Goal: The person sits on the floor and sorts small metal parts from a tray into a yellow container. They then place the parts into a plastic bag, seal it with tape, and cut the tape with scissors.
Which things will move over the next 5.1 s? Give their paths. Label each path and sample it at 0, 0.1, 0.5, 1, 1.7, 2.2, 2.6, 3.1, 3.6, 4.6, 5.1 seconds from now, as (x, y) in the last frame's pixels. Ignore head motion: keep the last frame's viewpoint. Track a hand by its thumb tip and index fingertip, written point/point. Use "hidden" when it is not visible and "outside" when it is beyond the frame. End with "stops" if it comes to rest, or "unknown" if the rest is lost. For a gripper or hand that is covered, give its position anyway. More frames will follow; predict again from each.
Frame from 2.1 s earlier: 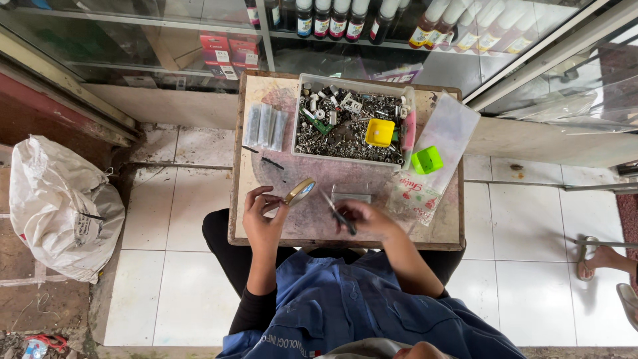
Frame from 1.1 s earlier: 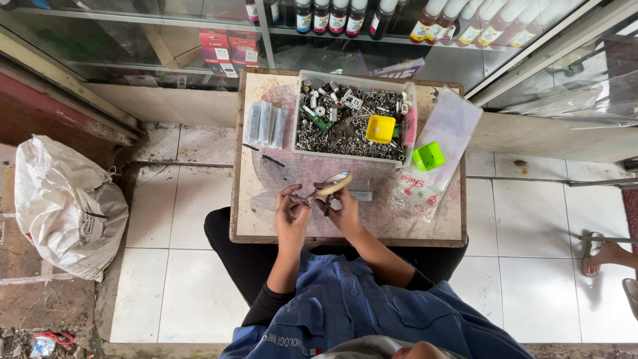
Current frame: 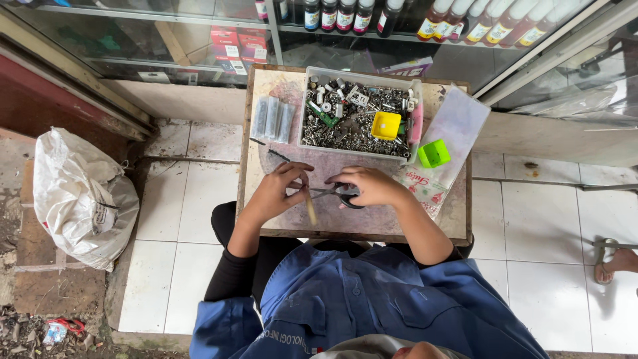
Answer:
roll of clear tape: (310, 207) (320, 206) (332, 202) (318, 214) (320, 205) (307, 180) (297, 183) (276, 176) stops
black-handled scissors: (337, 192) (334, 190) (336, 185) (336, 184) (336, 181) (327, 178) (332, 167) (311, 165) stops
small plastic packet of metal parts: (353, 189) (353, 189) (353, 189) (353, 189) (353, 189) (353, 189) (353, 189) (353, 189) (340, 183) (363, 186) (365, 184)
left hand: (308, 189)/(307, 187) (307, 187)/(308, 184) (313, 185)/(314, 183) (315, 184)/(315, 180) (312, 181)/(312, 173) (301, 185)/(305, 187) (293, 190)/(296, 194) (290, 195)/(289, 197) (323, 195)/(321, 194) (344, 183)/(342, 175) (348, 183)/(349, 175)
right hand: (339, 211)/(332, 182) (336, 208)/(325, 181) (343, 201)/(324, 179) (345, 203)/(327, 184) (342, 199)/(335, 184) (324, 191)/(322, 173) (337, 179)/(330, 163) (319, 176)/(318, 160) (330, 192)/(331, 180) (371, 191)/(378, 170) (364, 193)/(367, 174)

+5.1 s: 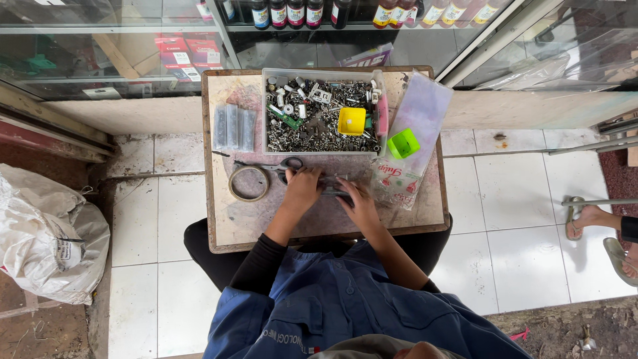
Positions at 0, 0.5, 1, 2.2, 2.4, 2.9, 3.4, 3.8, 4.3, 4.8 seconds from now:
left hand: (321, 184)/(321, 175) (322, 188)/(324, 186) (320, 197)/(322, 197) (322, 195)/(320, 196) (322, 194)/(319, 195) (320, 194)/(319, 192) (319, 194)/(319, 192) (319, 195)/(319, 194) (319, 200)/(318, 200) (320, 199)/(319, 188)
right hand: (338, 194)/(337, 174) (337, 194)/(337, 175) (337, 194)/(338, 176) (331, 198)/(332, 190) (329, 199)/(332, 192) (328, 198)/(330, 191) (328, 193)/(329, 189) (327, 190)/(329, 186) (327, 191)/(327, 175) (333, 197)/(333, 186)

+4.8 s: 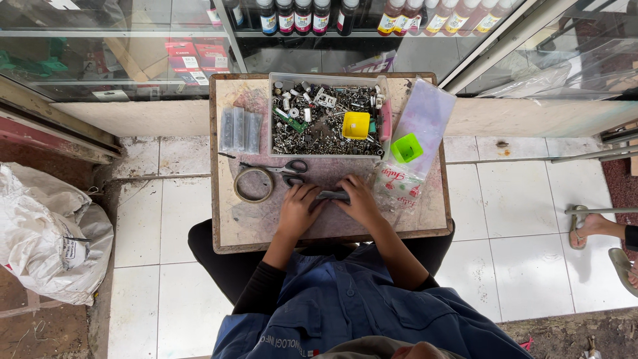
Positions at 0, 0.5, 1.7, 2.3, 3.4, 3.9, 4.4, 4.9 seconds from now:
small plastic packet of metal parts: (332, 195) (334, 197) (330, 187) (330, 188) (330, 192) (325, 187) (341, 182) (325, 189)
right hand: (336, 199)/(336, 188) (336, 200)/(336, 192) (329, 189)/(330, 183) (329, 200)/(331, 184) (330, 184)/(333, 187) (329, 191)/(333, 186) (340, 184)/(342, 178) (326, 187)/(327, 184)

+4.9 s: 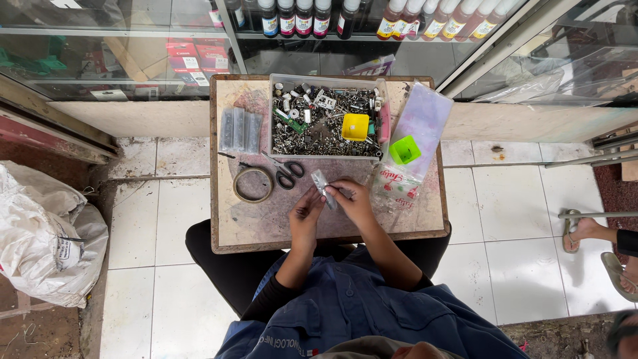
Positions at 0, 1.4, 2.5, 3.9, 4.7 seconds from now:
small plastic packet of metal parts: (324, 189) (252, 157) hidden (255, 123) (255, 123)
left hand: (325, 199)/(316, 186) (256, 162)/(256, 163) (265, 136)/(259, 115) (256, 137)/(243, 139) (262, 132)/(244, 134)
right hand: (325, 188)/(327, 185) (333, 191)/(329, 180) (333, 196)/(328, 193) (334, 198)/(329, 199) (334, 197)/(329, 198)

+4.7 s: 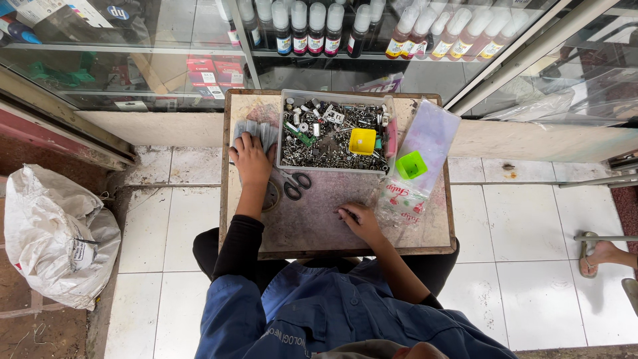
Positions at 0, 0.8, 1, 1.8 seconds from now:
left hand: (273, 145)/(256, 146) (274, 142)/(265, 121) (272, 143)/(269, 122) (272, 147)/(247, 119)

